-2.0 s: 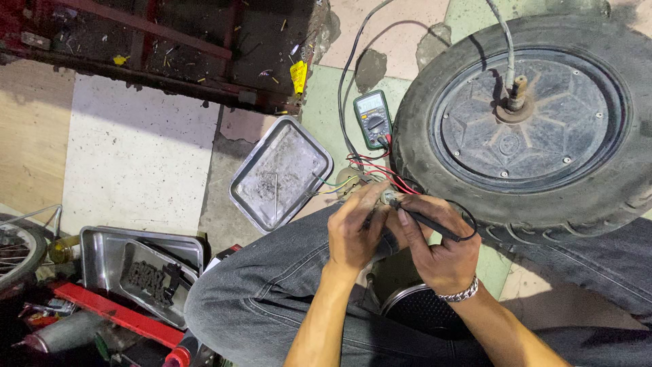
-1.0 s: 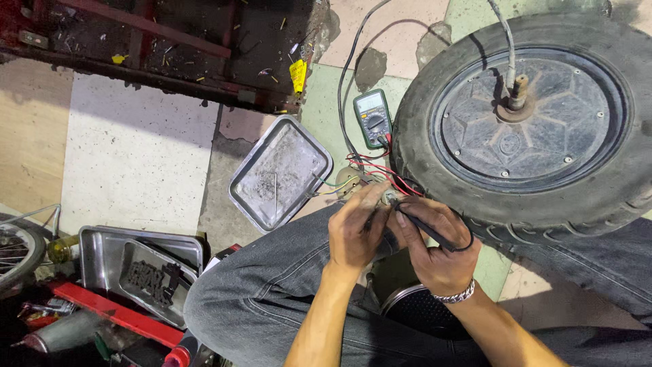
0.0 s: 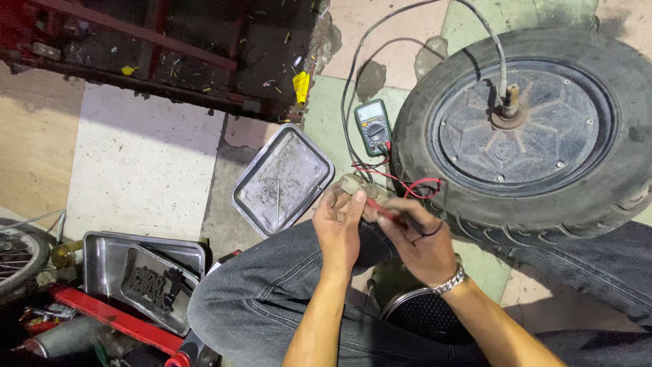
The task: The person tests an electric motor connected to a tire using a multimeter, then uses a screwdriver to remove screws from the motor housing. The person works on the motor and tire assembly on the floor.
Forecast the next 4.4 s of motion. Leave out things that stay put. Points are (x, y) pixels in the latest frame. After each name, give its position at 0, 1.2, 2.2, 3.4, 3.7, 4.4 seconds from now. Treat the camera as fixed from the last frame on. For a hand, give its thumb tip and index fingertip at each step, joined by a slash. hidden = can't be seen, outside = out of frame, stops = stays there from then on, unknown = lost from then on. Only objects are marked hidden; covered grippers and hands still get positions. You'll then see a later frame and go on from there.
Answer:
green digital multimeter: (374, 127) (374, 127) (354, 116) outside outside outside
black test probe: (410, 221) outside (306, 172) hidden hidden hidden
red test probe: (381, 209) outside (265, 161) hidden hidden hidden
motor cable with white connector: (350, 186) (305, 102) stops
left hand: (360, 194)/(357, 182) (304, 106)/(296, 100) (365, 125)/(341, 110) (366, 163)/(353, 162) (439, 322)/(442, 311) outside
right hand: (384, 221)/(385, 206) outside/(624, 97) (377, 171)/(385, 159) outside outside outside

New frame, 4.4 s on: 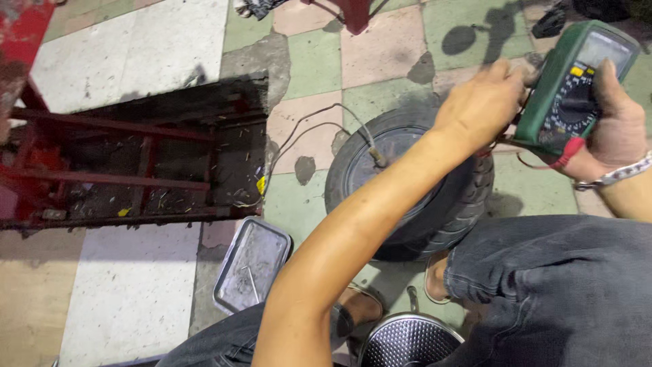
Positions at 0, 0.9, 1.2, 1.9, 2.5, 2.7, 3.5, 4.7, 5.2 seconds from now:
hub motor wheel with black tire: (407, 181) (434, 201) (434, 207) (367, 192) (345, 188) stops
green digital multimeter: (576, 90) (529, 174) stops
long silver hex key: (253, 284) (253, 284) (253, 284) (324, 249) (392, 214) (396, 233) (386, 249) (388, 274) (385, 244)
left hand: (519, 93)/(524, 74) (354, 236)/(354, 240) (342, 219)/(333, 231) (265, 313)/(253, 315) (378, 212)/(379, 213) (373, 231)/(374, 215) (355, 250)/(363, 239) (375, 271)/(362, 249) (389, 255)/(371, 235)
right hand: (625, 63)/(550, 78) (535, 137)/(529, 147) (527, 175)/(550, 182) (440, 225)/(439, 184) (431, 245)/(428, 246) (440, 262)/(446, 269) (414, 266)/(419, 272) (416, 318)/(414, 292) (422, 278)/(395, 241)

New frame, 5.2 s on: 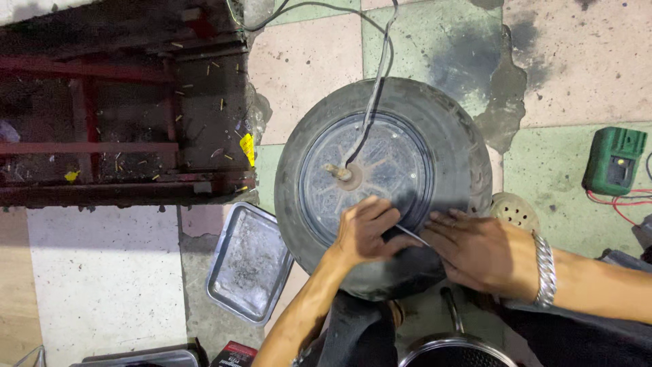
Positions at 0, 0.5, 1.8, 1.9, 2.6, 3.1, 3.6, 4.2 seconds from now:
hub motor wheel with black tire: (377, 185) (377, 185) (368, 186) (369, 185) (367, 185) (363, 180) (359, 178) (363, 192)
long silver hex key: (414, 236) (436, 240) (421, 264) (424, 263) (429, 244) (414, 224) (376, 167) (368, 151)
left hand: (415, 244)/(393, 221) (416, 232)/(390, 215) (401, 264)/(402, 256) (403, 260)/(402, 253) (428, 249)/(396, 236) (416, 215)/(405, 210) (373, 195)/(363, 201) (363, 196)/(353, 192)
right hand: (451, 269)/(420, 226) (493, 269)/(439, 176) (438, 162)/(455, 134) (437, 161)/(453, 133) (434, 155)/(450, 134) (430, 147)/(448, 128) (421, 152)/(450, 115) (419, 163)/(450, 98)

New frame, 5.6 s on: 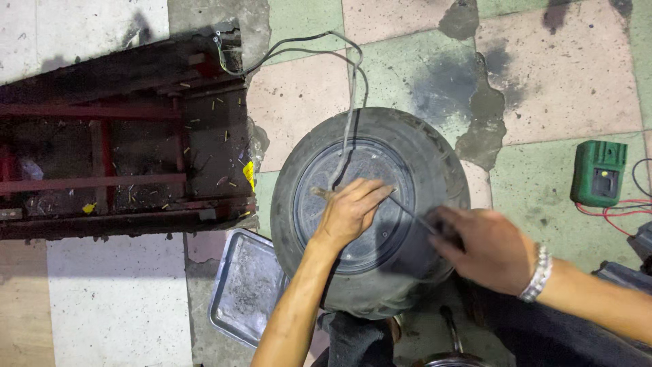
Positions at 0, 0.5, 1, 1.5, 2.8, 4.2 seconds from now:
long silver hex key: (414, 215) (425, 192) (433, 183) (438, 182) (400, 158) (438, 131)
left hand: (375, 203)/(391, 187) (386, 194)/(400, 177) (409, 194)/(403, 172) (468, 272)/(459, 209) (454, 278)/(427, 226) (475, 290)/(441, 211)
right hand: (433, 237)/(435, 221) (450, 196)/(449, 188) (454, 194)/(453, 182) (457, 189)/(479, 182) (391, 158)/(399, 153) (413, 148)/(409, 145)

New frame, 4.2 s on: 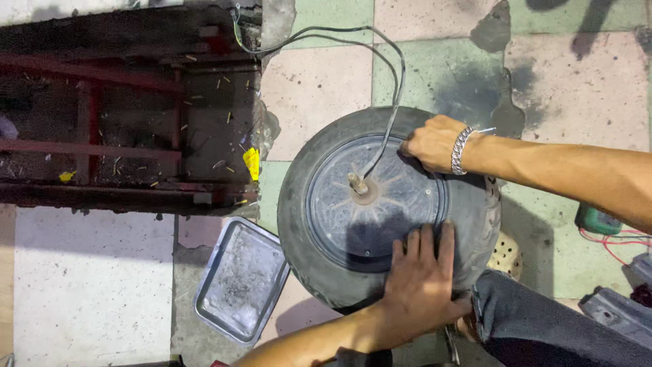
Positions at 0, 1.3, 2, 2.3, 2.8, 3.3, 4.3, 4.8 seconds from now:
hub motor wheel with black tire: (381, 206) (378, 230) (375, 229) (377, 228) (371, 232) (372, 225) stops
long silver hex key: (448, 141) (411, 154) (406, 157) (406, 157) (374, 179) (349, 149) (348, 131) (361, 146)
left hand: (470, 302)/(445, 221) (399, 341)/(418, 290) (342, 167)/(365, 142) (360, 174)/(395, 167) (353, 176)/(359, 167) (348, 156)/(352, 145) (354, 168)/(354, 170) (363, 167)/(359, 138)
right hand: (421, 154)/(416, 151) (404, 91)/(417, 112) (425, 163)/(437, 128) (424, 146)/(432, 106) (401, 164)/(414, 159) (433, 180)/(439, 169) (434, 179)/(438, 158) (444, 179)/(451, 154)

